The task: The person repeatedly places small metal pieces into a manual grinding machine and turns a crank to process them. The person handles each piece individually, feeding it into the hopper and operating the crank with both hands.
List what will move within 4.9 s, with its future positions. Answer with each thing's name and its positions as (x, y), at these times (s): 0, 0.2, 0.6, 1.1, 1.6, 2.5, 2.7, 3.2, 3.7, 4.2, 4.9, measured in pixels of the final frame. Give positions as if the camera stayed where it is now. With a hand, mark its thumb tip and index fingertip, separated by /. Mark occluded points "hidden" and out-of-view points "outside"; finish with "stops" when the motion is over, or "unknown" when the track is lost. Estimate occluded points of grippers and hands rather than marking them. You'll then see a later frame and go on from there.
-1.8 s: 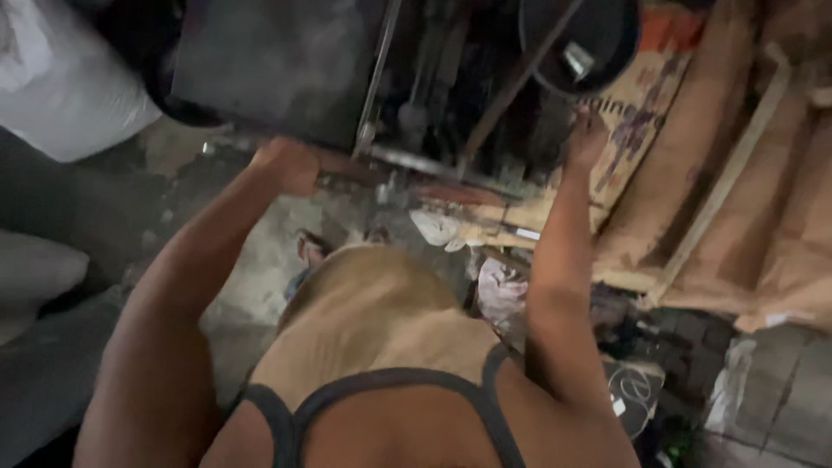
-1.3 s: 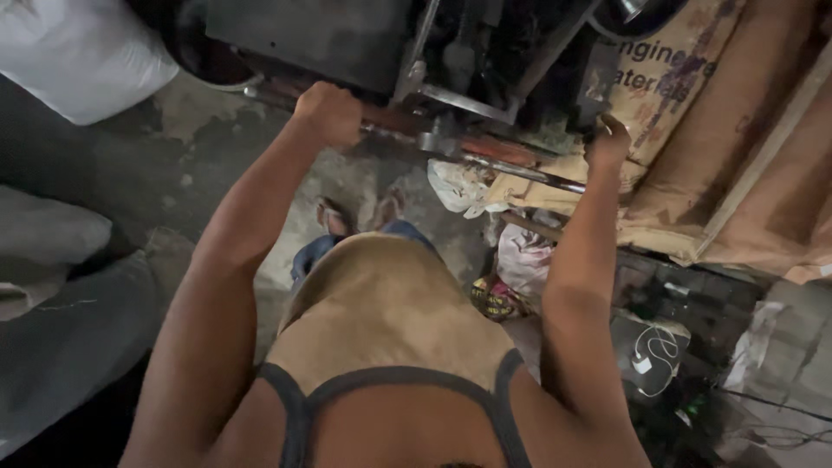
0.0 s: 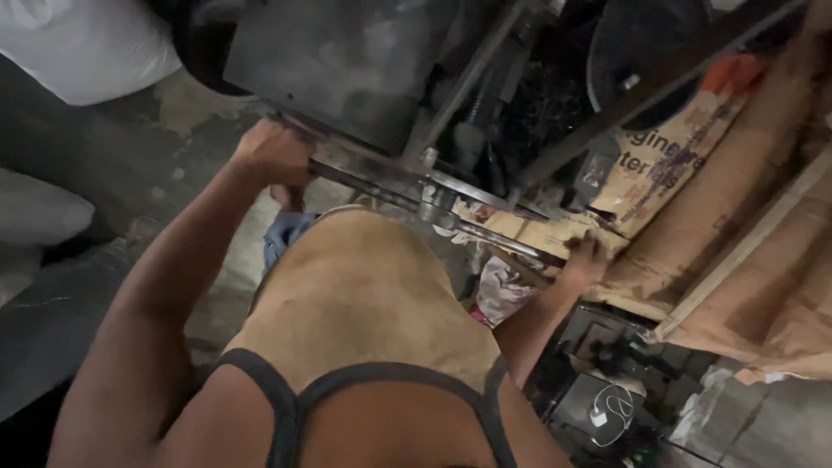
long steel crank bar: (435, 214) (438, 220) (438, 226) (434, 228) (449, 231) (486, 266) stops
metal mold block with pins: hidden hidden hidden hidden hidden hidden hidden (467, 16) (335, 88) (384, 128) (423, 101)
left hand: (306, 175)/(297, 163) (316, 180)/(308, 173) (330, 194)/(322, 181) (276, 189)/(273, 182) (231, 180)/(230, 174) (503, 40)/(501, 31) (507, 31)/(501, 22) (438, 34)/outside (326, 145)/(298, 98) (381, 155)/(399, 96) (412, 120)/(449, 74)
right hand: (595, 234)/(589, 230) (598, 256)/(584, 268) (644, 286)/(618, 292) (313, 174)/(302, 158) (586, 247)/(585, 240) (575, 51)/(570, 50) (567, 56)/(555, 61) (581, 47)/(566, 43) (679, 103)/(682, 96) (511, 195)/(516, 197) (508, 196)/(510, 194)

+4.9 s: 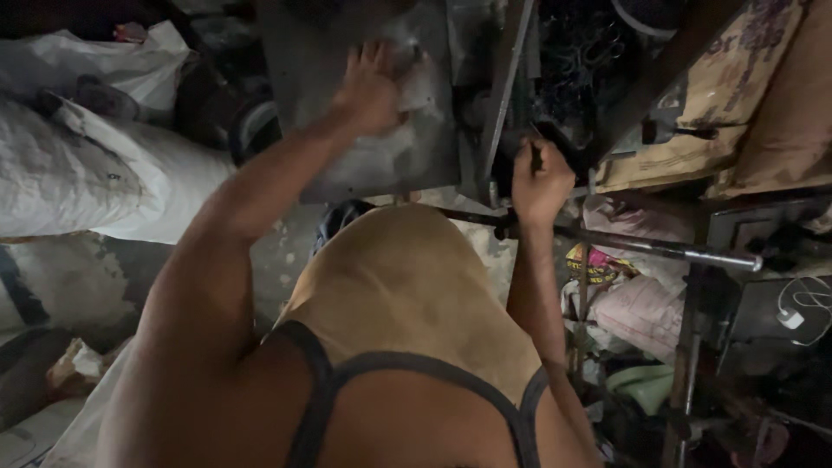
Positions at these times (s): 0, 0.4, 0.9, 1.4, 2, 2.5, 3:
metal mold block with pins: (411, 88) (395, 120) (372, 128) (322, 137) (328, 125) (328, 125) (335, 130)
flat metal mold plate: (406, 49) (398, 65) (398, 65) (398, 65) (398, 65) (398, 65) (395, 78)
left hand: (411, 110)/(425, 50) (397, 156)/(409, 100) (393, 166)/(393, 122) (340, 166)/(312, 100) (287, 173)/(256, 137) (313, 165)/(289, 122) (348, 168)/(313, 103)
right hand: (528, 140)/(530, 137) (526, 139)/(532, 137) (528, 141)/(530, 136) (331, 136)/(342, 127) (418, 90)/(418, 82) (427, 47)/(433, 6) (432, 97)/(391, 44)

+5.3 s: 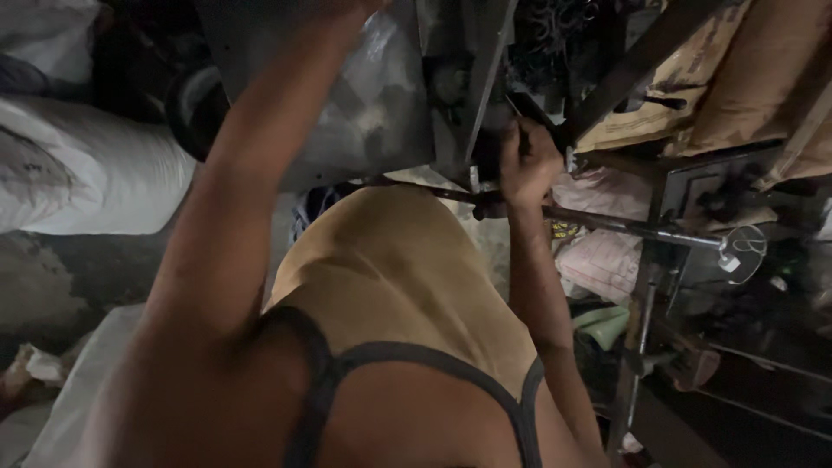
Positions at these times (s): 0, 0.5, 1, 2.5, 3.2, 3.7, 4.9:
long steel crank bar: (546, 211) (546, 211) (546, 211) (514, 170) (477, 145) (482, 146) (463, 160)
thin metal pick: (515, 110) (520, 94) (527, 103) hidden hidden hidden hidden
right hand: (516, 123)/(520, 118) (521, 113)/(526, 108) (545, 124)/(547, 113) (722, 121)/(700, 124) (665, 107)/(647, 102) (655, 112)/(648, 104) outside

